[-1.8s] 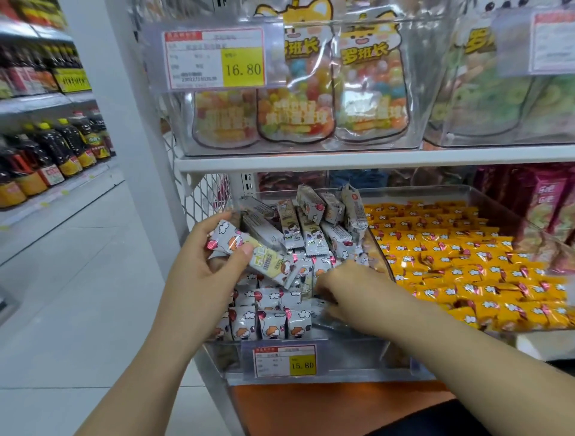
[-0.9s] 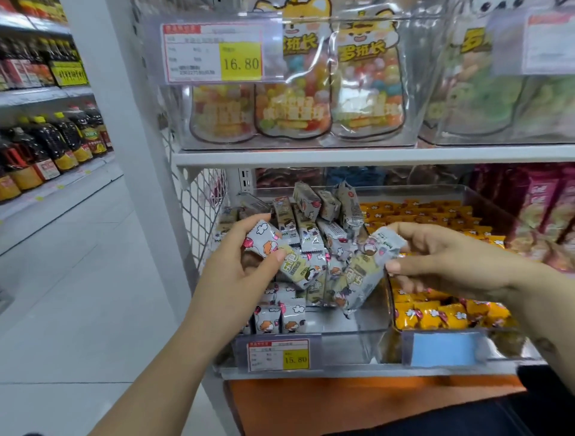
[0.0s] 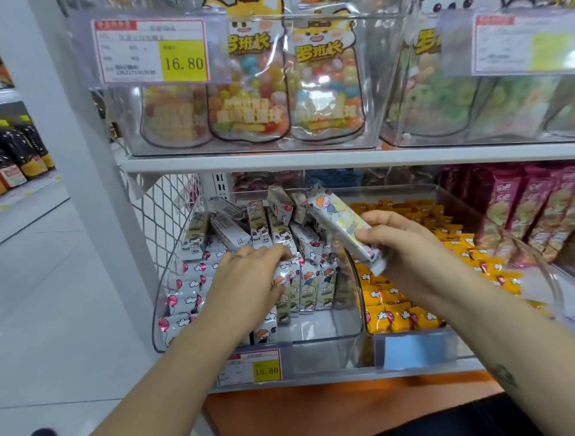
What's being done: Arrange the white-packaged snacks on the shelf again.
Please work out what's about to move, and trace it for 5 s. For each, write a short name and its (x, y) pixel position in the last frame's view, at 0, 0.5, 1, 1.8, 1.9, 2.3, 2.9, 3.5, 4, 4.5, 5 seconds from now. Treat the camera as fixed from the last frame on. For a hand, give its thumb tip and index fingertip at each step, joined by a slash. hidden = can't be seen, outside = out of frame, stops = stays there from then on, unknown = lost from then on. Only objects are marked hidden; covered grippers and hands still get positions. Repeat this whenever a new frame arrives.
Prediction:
white snack packet: (346, 229) (297, 287) (280, 306) hidden hidden hidden hidden hidden hidden hidden hidden
white snack packet: (307, 241) (307, 241) (307, 241) (304, 241) (301, 240) (328, 241) (331, 302) (333, 304) (333, 304) (316, 307) (301, 311)
white snack packet: hidden hidden hidden (279, 332) (279, 332) (279, 332) hidden hidden (298, 318) (290, 296) hidden
left hand: (291, 277)/(295, 244) (277, 266)/(285, 260) (268, 316)/(276, 282) (271, 312)/(287, 286) (278, 308)/(290, 286) (285, 310)/(296, 297) (283, 325)/(308, 331) (285, 327)/(285, 321) (290, 290)/(288, 294) (276, 273)/(292, 269) (310, 310)/(303, 282)
right hand: (354, 239)/(353, 220) (288, 291)/(295, 284) (277, 318)/(280, 283) (309, 254)/(311, 240) (310, 244)/(309, 237) (356, 214)/(345, 210) (317, 280)/(310, 286) (327, 263)/(316, 270) (328, 261)/(315, 267) (311, 275)/(299, 280) (293, 284)/(293, 283)

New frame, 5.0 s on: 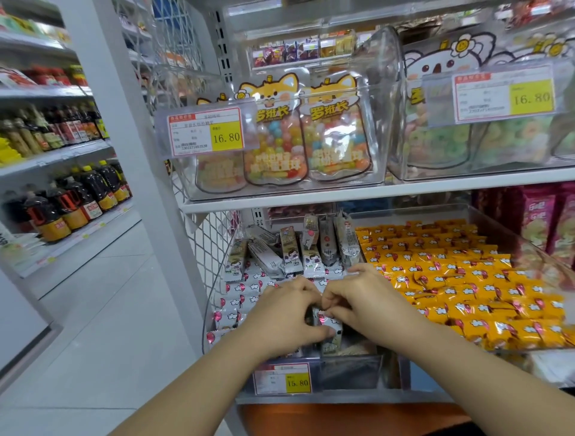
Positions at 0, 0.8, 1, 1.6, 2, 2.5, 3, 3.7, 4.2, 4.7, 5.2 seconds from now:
white snack packet: (329, 329) (317, 326) (316, 322) (314, 320) (312, 320) (313, 328) (290, 341) hidden hidden hidden hidden
white snack packet: (358, 348) (358, 348) (358, 348) (334, 344) (327, 347) (338, 332) (315, 336) (308, 338) (311, 342) stops
left hand: (337, 328)/(331, 302) (323, 318)/(315, 298) (322, 315)/(316, 294) (319, 309)/(317, 287) (319, 314)/(318, 291) (317, 312)/(317, 291) (306, 302)/(315, 298) (303, 332)/(315, 304) (309, 335)/(313, 308) (309, 333)/(316, 296) (310, 334)/(316, 299)
right hand: (320, 303)/(320, 302) (336, 354)/(352, 331) (345, 354)/(329, 321) (311, 314)/(325, 312) (319, 344)/(334, 338) (337, 305)/(336, 307) (309, 319)/(315, 319) (302, 332)/(310, 310) (313, 329)/(304, 308) (337, 269)/(330, 244) (352, 251)/(350, 238)

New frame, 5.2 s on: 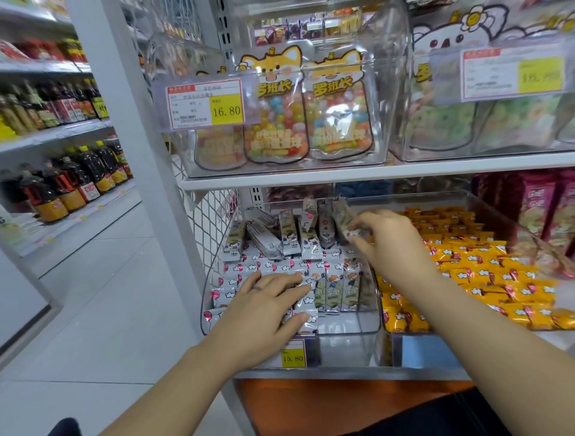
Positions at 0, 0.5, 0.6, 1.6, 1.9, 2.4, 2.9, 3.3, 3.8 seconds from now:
white snack packet: (345, 222) (312, 254) (312, 272) (328, 324) stops
white snack packet: (310, 244) (310, 244) (310, 244) (310, 244) (310, 244) (310, 246) (349, 253) (356, 235) (332, 257)
left hand: (306, 312)/(313, 280) (307, 311)/(312, 282) (306, 312)/(308, 289) (306, 311)/(313, 282) (322, 314)/(325, 309) (321, 315)/(323, 312) (321, 317)/(322, 312) (320, 317)/(322, 313) (320, 317)/(317, 314)
right hand: (350, 234)/(348, 221) (331, 267)/(335, 240) (326, 285)/(317, 242) (325, 296)/(338, 305) (322, 306)/(332, 318) (308, 254)/(291, 242) (351, 257)/(341, 221) (354, 257)/(349, 222) (325, 255)/(333, 238)

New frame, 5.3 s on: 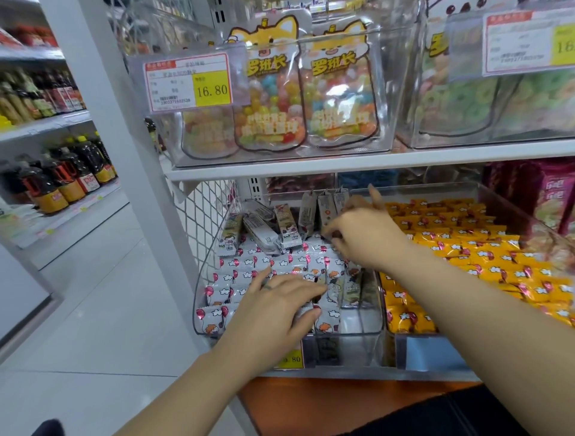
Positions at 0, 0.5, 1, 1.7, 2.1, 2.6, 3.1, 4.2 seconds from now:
white snack packet: (328, 212) (329, 235) (326, 230) (340, 269) (320, 277) (329, 292) hidden hidden
white snack packet: (341, 200) (341, 200) (341, 200) (341, 200) (341, 200) (341, 200) (341, 200) (332, 213)
left hand: (324, 307)/(332, 279) (322, 307)/(328, 281) (322, 309)/(330, 281) (321, 313)/(328, 292) (328, 313)/(329, 295) (330, 303)/(328, 281) (330, 296)/(329, 275) (314, 239)/(321, 224)
right hand: (329, 233)/(319, 230) (326, 278)/(318, 264) (325, 238)/(334, 210) (336, 253)/(322, 237) (316, 275)/(307, 253) (330, 318)/(342, 292) (317, 310)/(335, 291) (340, 222)/(336, 218)

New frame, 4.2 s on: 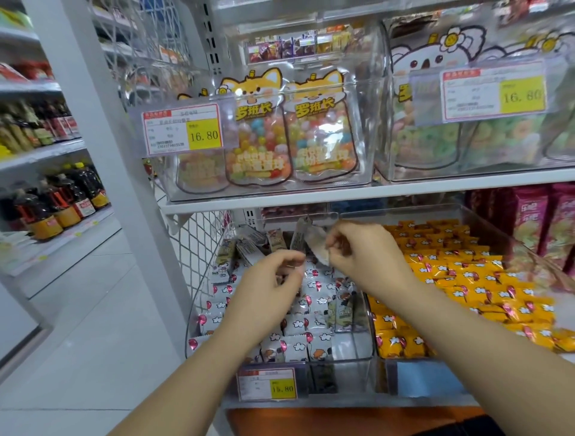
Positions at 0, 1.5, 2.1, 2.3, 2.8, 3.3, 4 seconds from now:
white snack packet: (318, 243) (325, 275) (355, 350) (349, 350) (348, 332) stops
white snack packet: (300, 234) (300, 234) (300, 234) (300, 234) (303, 232) (312, 234) (331, 263)
left hand: (304, 265)/(310, 250) (320, 272)/(316, 243) (361, 338)/(359, 318) (354, 339)/(357, 320) (301, 248)/(301, 230) (301, 255)/(318, 235) (317, 292)/(332, 291)
right hand: (329, 248)/(325, 244) (345, 301)/(349, 289) (357, 299)/(348, 275) (357, 298)/(345, 272) (349, 289)/(344, 270) (349, 288)/(342, 269) (351, 249)/(353, 229)

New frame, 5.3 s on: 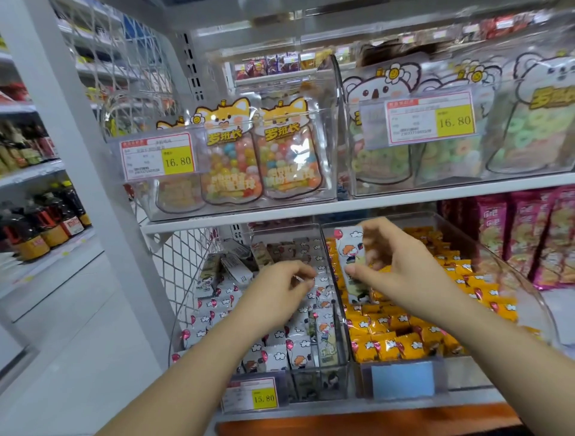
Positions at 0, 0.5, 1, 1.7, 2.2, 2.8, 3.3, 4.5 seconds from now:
white snack packet: (326, 340) (327, 344) (327, 345) (327, 351) (328, 356) stops
white snack packet: (352, 261) (355, 252) (356, 248) (320, 334) (325, 332) stops
white snack packet: (262, 255) (262, 255) (262, 255) (262, 255) (262, 255) (263, 250) (319, 268) hidden
left hand: (315, 277)/(320, 271) (327, 307)/(326, 304) (329, 319)/(326, 319) (327, 345)/(317, 349) (284, 285)/(286, 276) (282, 272)/(276, 259) (310, 308)/(313, 301) (262, 278)/(260, 261)
right hand: (343, 263)/(352, 228) (344, 255)/(357, 227) (343, 250)/(359, 224) (309, 323)/(317, 324) (315, 294)/(305, 284) (322, 290)/(313, 282) (326, 252)/(329, 236) (307, 292)/(302, 288)

